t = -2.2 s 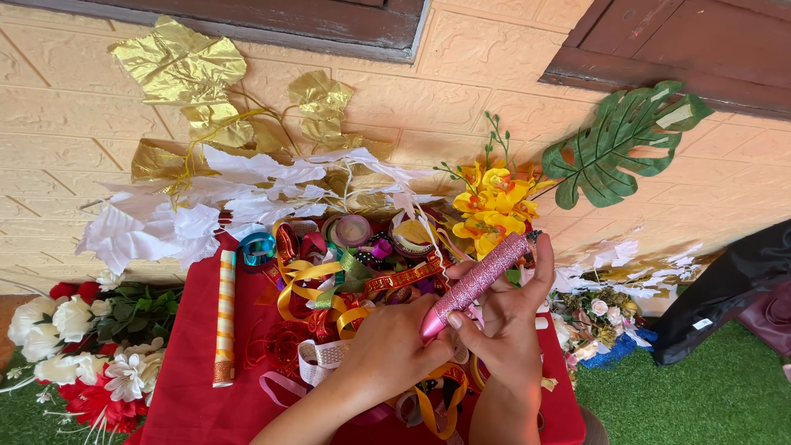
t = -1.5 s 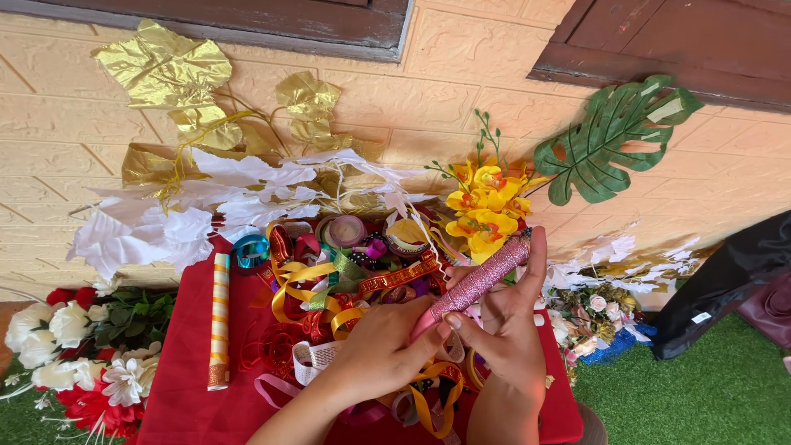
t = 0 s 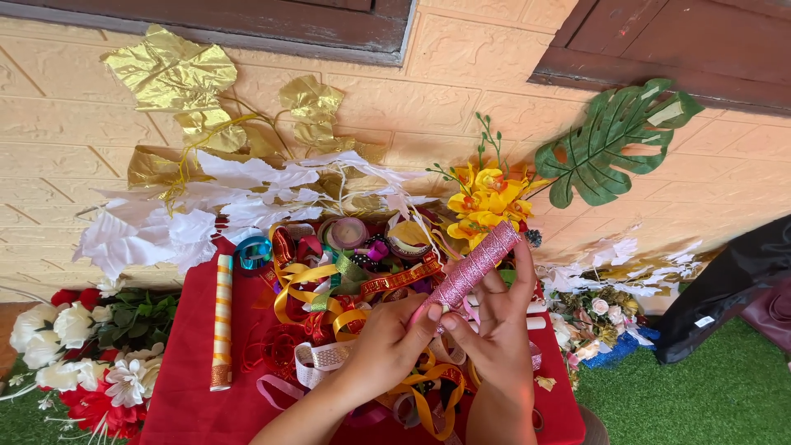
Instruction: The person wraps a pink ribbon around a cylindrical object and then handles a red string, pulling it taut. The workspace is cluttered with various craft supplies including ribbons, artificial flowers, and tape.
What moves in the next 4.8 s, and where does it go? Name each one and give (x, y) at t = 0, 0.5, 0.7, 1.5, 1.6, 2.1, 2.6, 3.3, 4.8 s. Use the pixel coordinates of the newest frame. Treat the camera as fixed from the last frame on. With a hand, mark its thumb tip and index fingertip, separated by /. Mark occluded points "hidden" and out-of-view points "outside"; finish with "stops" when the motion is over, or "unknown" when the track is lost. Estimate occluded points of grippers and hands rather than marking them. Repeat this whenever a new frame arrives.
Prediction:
pink ribbon-wrapped tube: (455, 287) (461, 289) (462, 290) (467, 294) (466, 295) (468, 296) (464, 294) (461, 289) (435, 300)
left hand: (438, 308)/(428, 337) (434, 306)/(441, 350) (433, 308)/(439, 352) (438, 313)/(445, 352) (437, 311)/(443, 352) (438, 312)/(442, 358) (435, 305)/(439, 355) (440, 313)/(426, 321) (404, 321)/(374, 273)
right hand: (448, 316)/(518, 241) (448, 325)/(523, 245) (455, 330)/(522, 246) (453, 327)/(526, 249) (455, 328)/(527, 248) (460, 333)/(530, 254) (458, 333)/(524, 248) (511, 306)/(530, 244) (491, 310)/(496, 277)

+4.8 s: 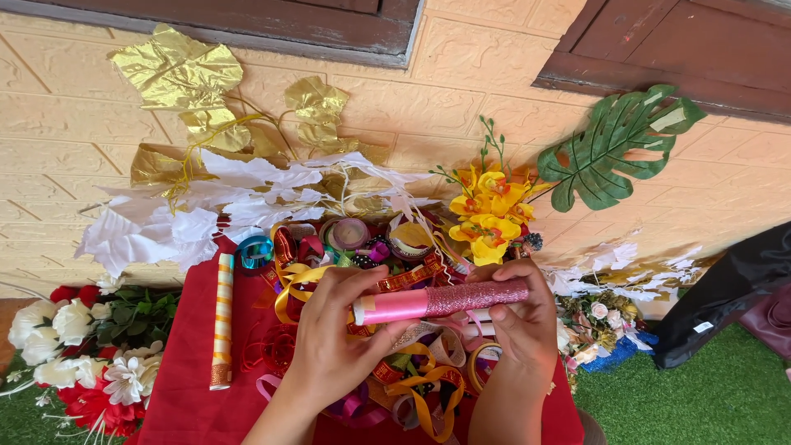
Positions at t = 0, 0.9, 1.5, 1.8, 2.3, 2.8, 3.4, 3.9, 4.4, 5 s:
pink ribbon-wrapped tube: (440, 300) (431, 267) (398, 276) (397, 247) (347, 271) (259, 318) (259, 362) (261, 391) (274, 386) (271, 382)
left hand: (408, 321)/(380, 272) (413, 299)/(379, 250) (418, 311)/(416, 287) (411, 290)/(407, 272) (365, 310)/(370, 282) (258, 363)/(267, 332) (256, 396)/(269, 392) (251, 409)/(281, 392) (286, 414)/(280, 391) (266, 412)/(276, 389)
right hand: (495, 310)/(500, 278) (418, 336)/(422, 285) (430, 330)/(435, 275) (522, 330)/(519, 287) (593, 370)/(593, 323) (525, 352)/(524, 324) (478, 377)/(471, 354) (472, 407)/(460, 385) (456, 436)/(445, 405) (453, 435)/(445, 404)

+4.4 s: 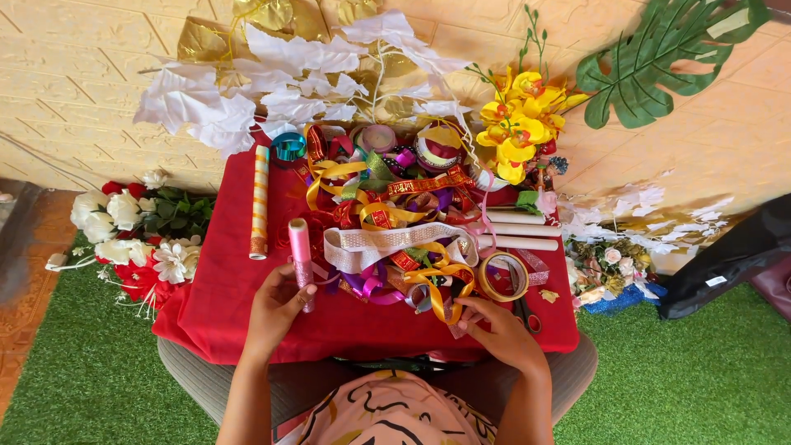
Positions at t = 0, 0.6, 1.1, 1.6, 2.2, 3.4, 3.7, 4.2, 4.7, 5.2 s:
pink ribbon-wrapped tube: (302, 263) (299, 262) (296, 276) (288, 274) (283, 268) stops
red string: (318, 234) (318, 234) (318, 234) (318, 234) (318, 234) (318, 234) (318, 234) (309, 232) (298, 232) (473, 138)
left hand: (312, 287)/(307, 269) (294, 285)/(303, 269) (296, 285)/(311, 273) (286, 282)/(311, 271) (279, 276)/(305, 265) stops
right hand: (460, 322)/(452, 301) (458, 321)/(453, 300) (460, 316)/(456, 307) (449, 341)/(452, 340) (448, 331)/(443, 308) (355, 246)/(354, 229) (368, 234)/(355, 220) (328, 235)/(341, 231) (306, 225)/(314, 222) (546, 107)/(552, 111)

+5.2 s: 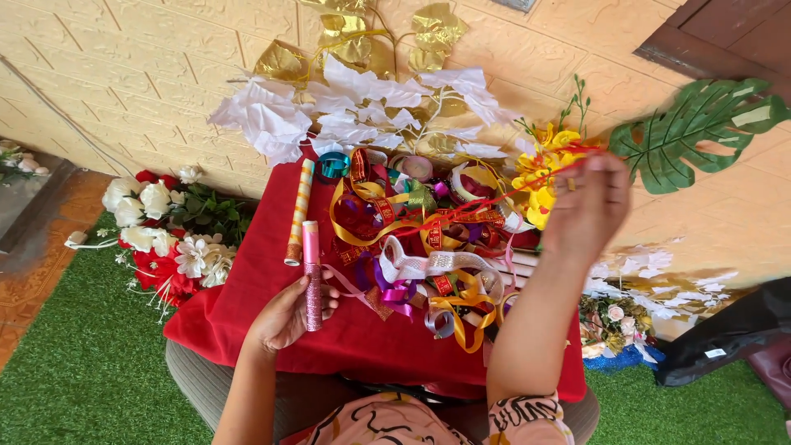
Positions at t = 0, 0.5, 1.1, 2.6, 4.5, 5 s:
pink ribbon-wrapped tube: (311, 276) (308, 275) (408, 267) (279, 194) hidden hidden
red string: (525, 182) (615, 249) (657, 283) (469, 268) (511, 322) (417, 363)
left hand: (306, 279)/(332, 275) (302, 277)/(329, 273) (404, 279)/(429, 274) (334, 229)/(313, 236) unknown
right hand: (591, 164)/(596, 168) outside/(771, 260) outside (479, 222)/(492, 187) (761, 314)/(736, 314) outside/(759, 376)

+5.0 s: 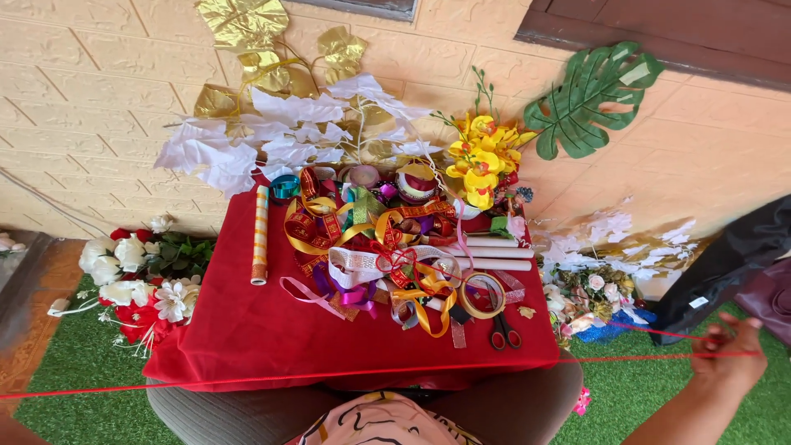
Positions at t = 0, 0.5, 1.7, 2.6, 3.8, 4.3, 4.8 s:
pink ribbon-wrapped tube: hidden (40, 357) (85, 337) (471, 400) hidden hidden (84, 398)
red string: (408, 370) (404, 374) (430, 370) (531, 396) (261, 421) (293, 391) (222, 434)
right hand: (758, 317)/(725, 316) (625, 315)/(619, 307) (694, 328)/(704, 334) (547, 350)/(549, 344) (317, 392)/(297, 368) (430, 330)/(418, 318) (464, 359)/(453, 349)

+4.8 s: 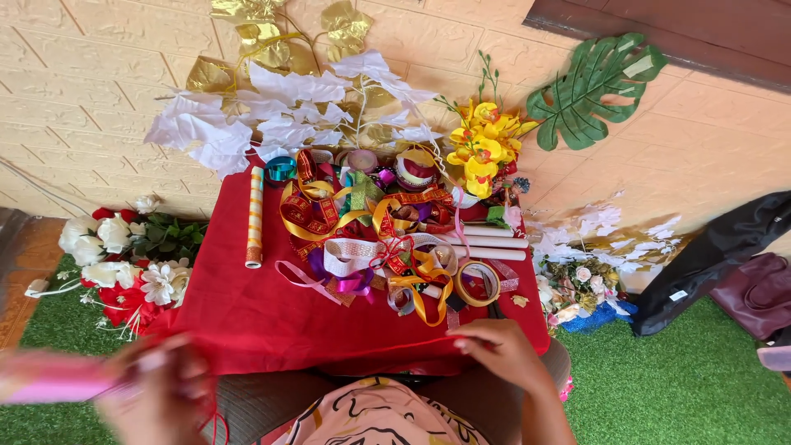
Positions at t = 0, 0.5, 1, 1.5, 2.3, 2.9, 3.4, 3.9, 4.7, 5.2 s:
pink ribbon-wrapped tube: (68, 377) (344, 327) (244, 326) (250, 321) (350, 320) (405, 332) (407, 314) (335, 225) (389, 198) (229, 311)
red string: (213, 414) (384, 350) (286, 351) (404, 161) (563, 204) (562, 173) (613, 134) (658, 216) (400, 232) (338, 294)
left hand: (180, 343)/(178, 357) (368, 341)/(365, 350) (276, 327)/(279, 326) (279, 321)/(290, 323) (374, 320)/(376, 311) (427, 329)/(438, 312) (431, 326)/(418, 335) (359, 238)/(356, 251) (407, 230)/(402, 228) (264, 315)/(267, 304)
right hand: (458, 342)/(448, 333) (385, 320)/(377, 311) (340, 240)/(345, 227) (430, 144)/(432, 141) (661, 203)/(658, 196) (652, 170)/(655, 165) outside outside (413, 228)/(425, 241) (403, 234)/(412, 239)

